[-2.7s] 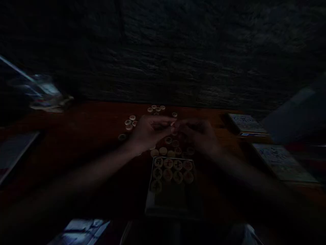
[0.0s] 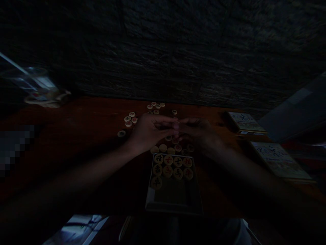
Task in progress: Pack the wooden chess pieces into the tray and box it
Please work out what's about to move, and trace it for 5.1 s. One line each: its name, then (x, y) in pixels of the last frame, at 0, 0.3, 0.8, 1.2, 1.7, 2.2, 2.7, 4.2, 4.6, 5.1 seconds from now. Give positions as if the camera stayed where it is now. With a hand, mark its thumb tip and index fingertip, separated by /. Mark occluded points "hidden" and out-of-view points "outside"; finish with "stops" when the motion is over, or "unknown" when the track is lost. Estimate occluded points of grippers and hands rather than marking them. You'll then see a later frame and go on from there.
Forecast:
left hand: (180, 132)/(180, 121) (180, 128)/(181, 119) (176, 121)/(179, 115) (177, 117)/(180, 120) (180, 123)/(183, 124) (180, 126)/(182, 126) (180, 128)/(182, 126) (178, 122)/(181, 121) (179, 127)/(177, 115) (179, 118)/(181, 115)
right hand: (173, 126)/(174, 126) (176, 124)/(174, 122) (175, 124)/(173, 115) (175, 126)/(174, 115) (176, 130)/(171, 118) (175, 132)/(170, 119) (175, 133)/(169, 122) (178, 131)/(172, 120) (176, 124)/(175, 119) (176, 121)/(176, 123)

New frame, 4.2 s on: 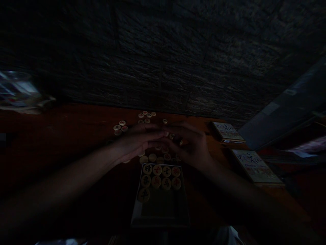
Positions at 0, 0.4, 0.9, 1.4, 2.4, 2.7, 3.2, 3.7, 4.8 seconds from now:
round wooden chess piece with red character: (167, 134) (166, 131) (169, 132) (167, 129) (172, 128) (172, 129) (171, 128) (167, 130) (169, 132)
left hand: (167, 132)/(170, 131) (168, 136)/(166, 125) (168, 128)/(170, 126) (169, 137)/(169, 125) (169, 135)/(172, 125) (167, 131)/(170, 126) (169, 134)/(170, 124) (167, 129)/(168, 124) (170, 138)/(170, 127)
right hand: (167, 141)/(161, 130) (165, 134)/(165, 129) (165, 131)/(165, 132) (163, 133)/(165, 129) unknown

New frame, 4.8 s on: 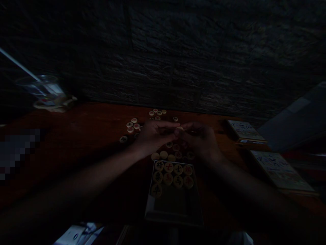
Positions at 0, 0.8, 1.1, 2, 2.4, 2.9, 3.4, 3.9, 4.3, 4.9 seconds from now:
round wooden chess piece with red character: (179, 130) (176, 126) (176, 129) (166, 180) hidden hidden hidden (167, 192) stops
left hand: (181, 135)/(181, 125) (176, 127)/(179, 122) (176, 126)/(178, 125) (166, 117)/(169, 123) (167, 118)/(170, 125) (165, 117)/(170, 123) (160, 112)/(165, 119) (127, 82)/(133, 92) (108, 67)/(132, 70) (158, 102)/(160, 112)
right hand: (174, 131)/(177, 130) (179, 132)/(177, 125) (180, 134)/(174, 124) (182, 178)/(173, 175) (183, 202)/(161, 207) (180, 199)/(157, 203) (179, 196)/(163, 199) (188, 125)/(184, 126) (175, 129)/(172, 131) (154, 143)/(153, 145)

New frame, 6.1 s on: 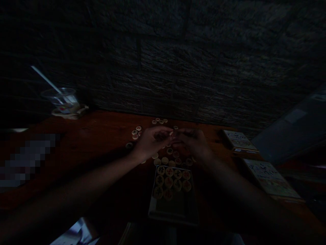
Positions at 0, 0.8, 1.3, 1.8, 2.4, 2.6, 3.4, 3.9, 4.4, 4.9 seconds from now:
round wooden chess piece with red character: (172, 135) (176, 139) (177, 139) (177, 140) (178, 141) (178, 141) (178, 139) (177, 141) stops
left hand: (174, 138)/(175, 132) (179, 144)/(178, 135) (179, 147)/(180, 135) (177, 142)/(177, 138) (179, 149)/(178, 139) (180, 149)/(178, 140) (177, 139)/(175, 137) (179, 141)/(176, 132) (179, 141)/(180, 142) (179, 141)/(179, 146)
right hand: (171, 132)/(171, 134) (175, 139)/(174, 139) (176, 139)/(174, 139) (175, 141)/(174, 140) (175, 142)/(175, 142) (176, 143)/(174, 141) (174, 145)/(174, 136) (173, 147)/(171, 137) stops

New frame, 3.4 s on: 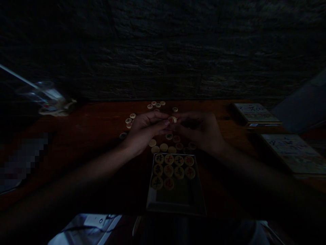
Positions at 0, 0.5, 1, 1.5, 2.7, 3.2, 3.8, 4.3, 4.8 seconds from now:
left hand: (173, 121)/(171, 119) (175, 124)/(173, 113) (176, 124)/(178, 125) (176, 123)/(177, 130) (176, 125)/(179, 124) (176, 125)/(180, 124) (174, 123)/(177, 123) (177, 127)/(177, 116) (178, 127)/(177, 119)
right hand: (169, 129)/(170, 118) (170, 132)/(166, 121) (171, 131)/(166, 118) (171, 132)/(166, 120) (171, 133)/(165, 122) (173, 132)/(164, 122) (173, 131)/(165, 119) (173, 122)/(172, 118) (171, 126)/(175, 121)

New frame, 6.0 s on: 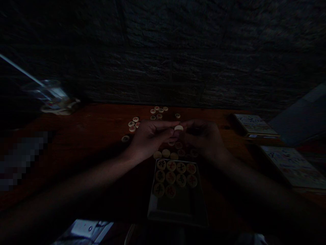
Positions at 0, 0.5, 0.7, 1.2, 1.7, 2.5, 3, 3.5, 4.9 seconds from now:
round wooden chess piece with red character: (179, 129) (176, 130) (178, 132) (179, 129) (177, 126) (175, 131) (175, 134) (179, 170) hidden
left hand: (181, 129)/(180, 122) (182, 134)/(181, 126) (183, 140)/(183, 133) (180, 126)/(180, 122) (179, 128)/(177, 120) (179, 129)/(175, 117) (178, 132)/(175, 118) (172, 121)/(174, 127) (171, 123)/(174, 128)
right hand: (175, 134)/(178, 128) (175, 133)/(176, 129) (172, 135)/(177, 134) (174, 134)/(176, 128) (179, 131)/(176, 124) (176, 138)/(176, 131) (177, 142)/(173, 137) (191, 176)/(180, 170) (185, 191)/(177, 189)

